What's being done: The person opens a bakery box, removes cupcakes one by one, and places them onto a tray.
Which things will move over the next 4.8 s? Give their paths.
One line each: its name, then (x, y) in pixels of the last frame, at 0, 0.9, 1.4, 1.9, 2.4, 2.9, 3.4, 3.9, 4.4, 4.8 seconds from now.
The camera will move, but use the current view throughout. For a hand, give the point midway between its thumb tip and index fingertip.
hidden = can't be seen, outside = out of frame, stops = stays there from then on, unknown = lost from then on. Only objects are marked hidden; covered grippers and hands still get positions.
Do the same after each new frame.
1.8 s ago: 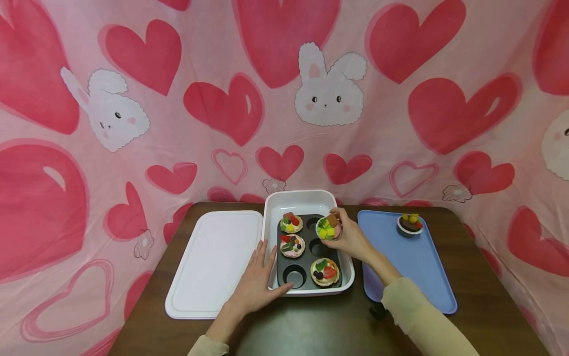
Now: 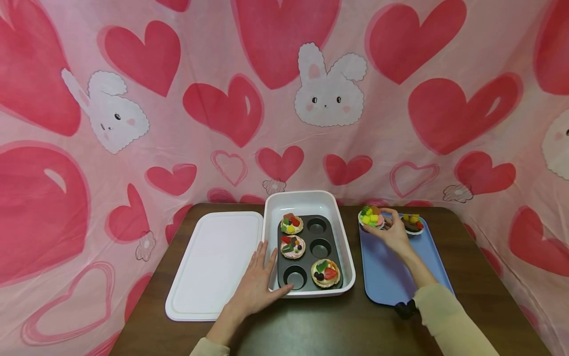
right hand: (375, 219) (381, 220) (380, 220) (377, 221) (378, 222) (379, 222) (382, 218) (373, 229) (354, 244) (337, 256)

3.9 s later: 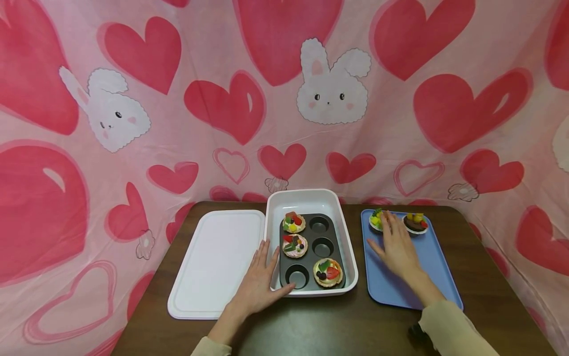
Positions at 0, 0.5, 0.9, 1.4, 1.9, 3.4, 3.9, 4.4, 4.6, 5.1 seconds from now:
cream cupcake with strawberry and blackberry: (327, 272) (327, 272) (327, 272) (327, 272) (327, 272) (326, 267) (324, 261) (329, 249) (331, 247) (340, 241)
right hand: (377, 228) (358, 243) (340, 256) (325, 270) (324, 277) (323, 272) (321, 266) (328, 252) (332, 249) (343, 244)

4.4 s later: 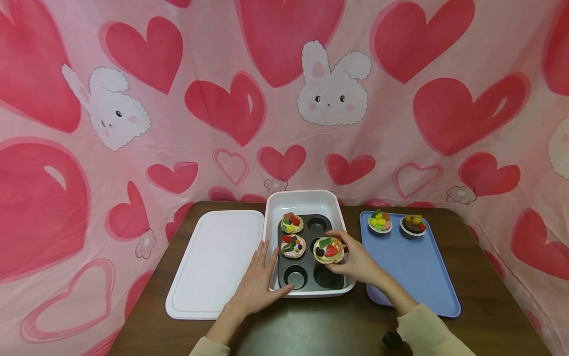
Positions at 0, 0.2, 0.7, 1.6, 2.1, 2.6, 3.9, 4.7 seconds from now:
cream cupcake with strawberry and blackberry: (328, 250) (330, 247) (339, 242) (375, 241) (394, 245) (407, 248) (418, 250) (415, 251)
right hand: (327, 253) (331, 250) (343, 245) (379, 245) (396, 247) (410, 252) (422, 253) (419, 255)

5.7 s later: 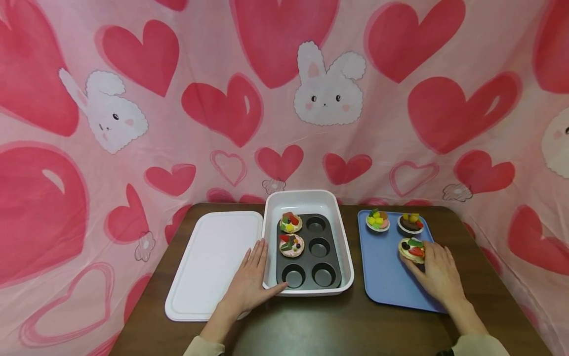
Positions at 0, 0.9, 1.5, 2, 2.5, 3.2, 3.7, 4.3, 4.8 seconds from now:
right hand: (419, 255) (395, 238) (352, 225) (330, 223) (312, 224) (296, 221) (288, 220) (285, 222) (286, 224)

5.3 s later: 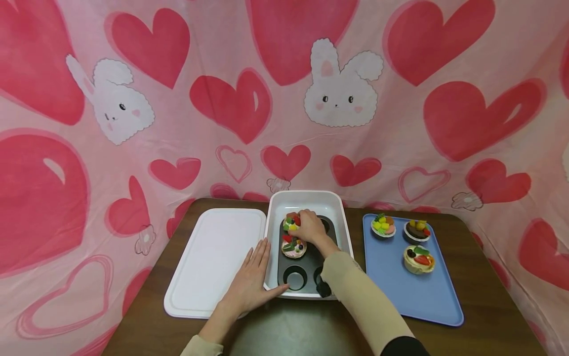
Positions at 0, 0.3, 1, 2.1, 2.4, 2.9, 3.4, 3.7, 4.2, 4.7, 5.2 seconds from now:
cream cupcake with red, yellow and green toppings: (293, 222) (292, 222) (294, 219) (300, 219) (304, 217) (313, 216) (324, 216) (332, 217) (352, 221) (368, 231) (378, 240)
right hand: (293, 225) (293, 226) (294, 224) (300, 223) (303, 221) (311, 218) (326, 216) (333, 217) (354, 221) (370, 231) (378, 240)

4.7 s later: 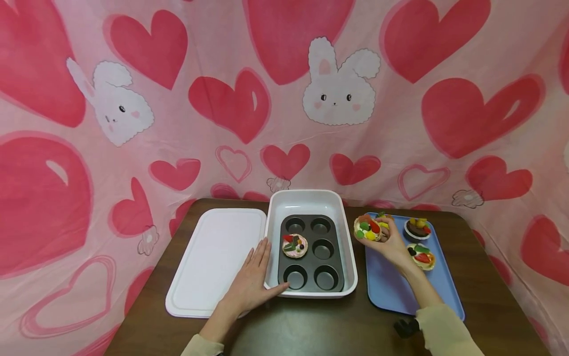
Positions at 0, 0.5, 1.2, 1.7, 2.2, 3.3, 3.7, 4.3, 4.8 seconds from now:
cream cupcake with red, yellow and green toppings: (368, 229) (378, 238) (381, 247) stops
right hand: (370, 230) (378, 239) (382, 249) (381, 251) (381, 251) (381, 246) (372, 245) (355, 247) (326, 247)

